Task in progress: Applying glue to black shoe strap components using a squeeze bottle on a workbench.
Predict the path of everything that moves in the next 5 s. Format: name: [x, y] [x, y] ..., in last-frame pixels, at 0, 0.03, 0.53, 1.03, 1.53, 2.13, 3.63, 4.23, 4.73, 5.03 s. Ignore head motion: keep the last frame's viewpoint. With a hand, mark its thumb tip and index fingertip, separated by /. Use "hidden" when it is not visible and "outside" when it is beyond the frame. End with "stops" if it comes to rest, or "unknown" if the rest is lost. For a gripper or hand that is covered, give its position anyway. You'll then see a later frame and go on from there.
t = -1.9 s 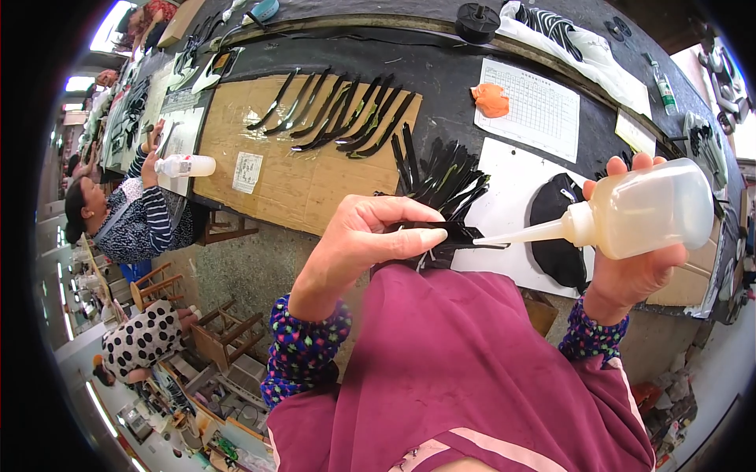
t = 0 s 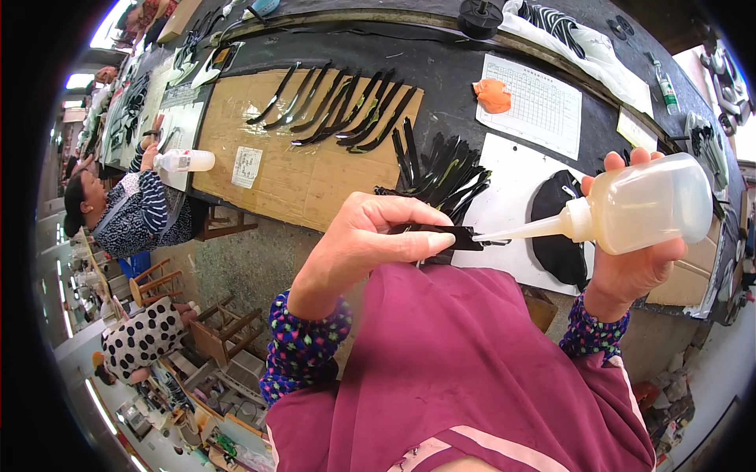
translucent glue squeeze bottle: [639, 206] [639, 206] [637, 207] [633, 206] [575, 169] [521, 111] [568, 120] [617, 174] [645, 189] [660, 199]
black shoe strap: [442, 234] [442, 234] [436, 228] [428, 223] [287, 201] [279, 104] [277, 95] stops
black shoe strap: hidden hidden hidden hidden hidden hidden hidden hidden [436, 191] [462, 219]
left hand: [438, 243]/[448, 228] [437, 243]/[448, 227] [433, 239]/[442, 222] [426, 233]/[434, 218] [318, 157]/[325, 159] [300, 87]/[296, 90] [353, 96]/[350, 100] [436, 161]/[434, 155] [451, 187]/[452, 177] [460, 224]/[468, 222]
right hand: [682, 250]/[650, 152] [682, 250]/[650, 152] [682, 252]/[649, 152] [677, 250]/[644, 151] [615, 189]/[587, 128] [539, 97]/[541, 89] [598, 115]/[578, 100] [653, 188]/[619, 146] [684, 215]/[648, 153] [701, 239]/[668, 153]

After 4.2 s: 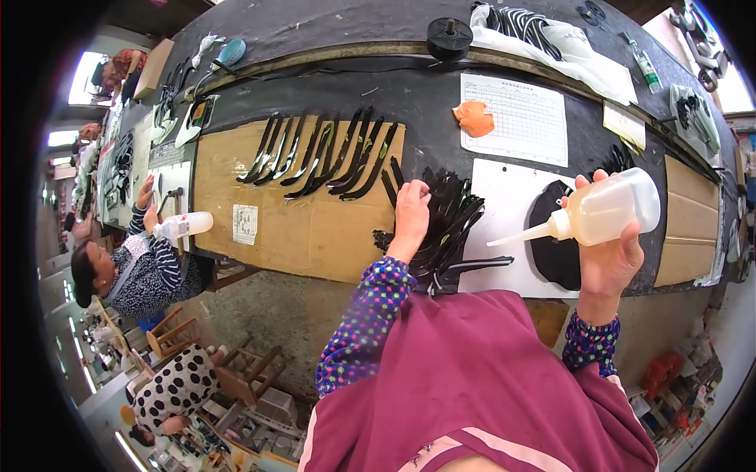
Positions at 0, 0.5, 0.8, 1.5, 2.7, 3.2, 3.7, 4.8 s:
translucent glue squeeze bottle: [605, 209] [632, 223] [648, 236] [638, 246] [629, 243] stops
black shoe strap: hidden [441, 269] [465, 313] [456, 330] [448, 329] [447, 325] [445, 321] [435, 313]
left hand: [428, 196]/[425, 191] [444, 245]/[444, 232] [455, 291]/[464, 282] [457, 311]/[464, 298] [451, 308]/[460, 298] [449, 305]/[459, 292] [447, 304]/[455, 291] [436, 292]/[443, 280]
right hand: [640, 226]/[606, 174] [671, 251]/[636, 179] [685, 280]/[657, 179] [671, 288]/[645, 182] [669, 293]/[636, 173] [665, 291]/[634, 175] [667, 290]/[634, 176] [660, 287]/[633, 182]

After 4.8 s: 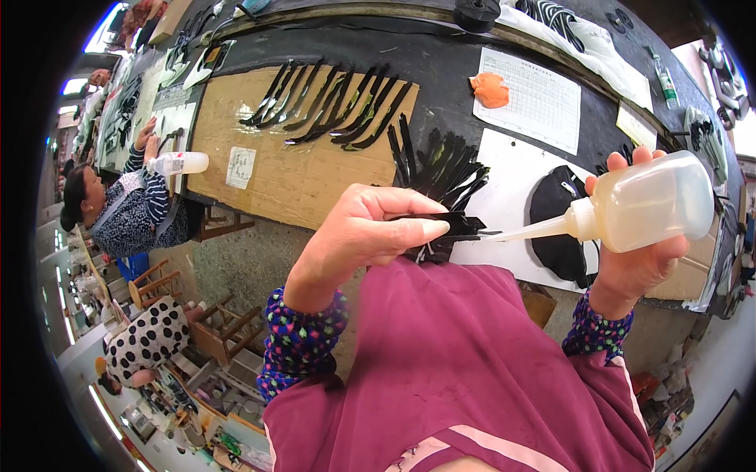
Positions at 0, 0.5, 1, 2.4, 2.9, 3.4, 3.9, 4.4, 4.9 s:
translucent glue squeeze bottle: [643, 204] [622, 179] [544, 121] [625, 184] [633, 186] [633, 189] [632, 187] [654, 205] [653, 210]
black shoe strap: [439, 219] [396, 213] [222, 113] [255, 93] stops
black shoe strap: hidden hidden hidden hidden [431, 157] [436, 176] [407, 185] [452, 214] [450, 234]
left hand: [436, 225]/[444, 217] [408, 221]/[418, 210] [255, 99]/[252, 106] [451, 186]/[436, 171] [438, 163]/[437, 140] [463, 154]/[458, 161] [413, 159]/[413, 169] [452, 217]/[459, 207] [451, 241]/[458, 232]
right hand: [683, 247]/[650, 150] [666, 217]/[629, 130] [569, 114]/[560, 96] [660, 199]/[631, 153] [665, 202]/[637, 156] [666, 206]/[635, 157] [669, 213]/[637, 154] [691, 245]/[662, 160] unknown

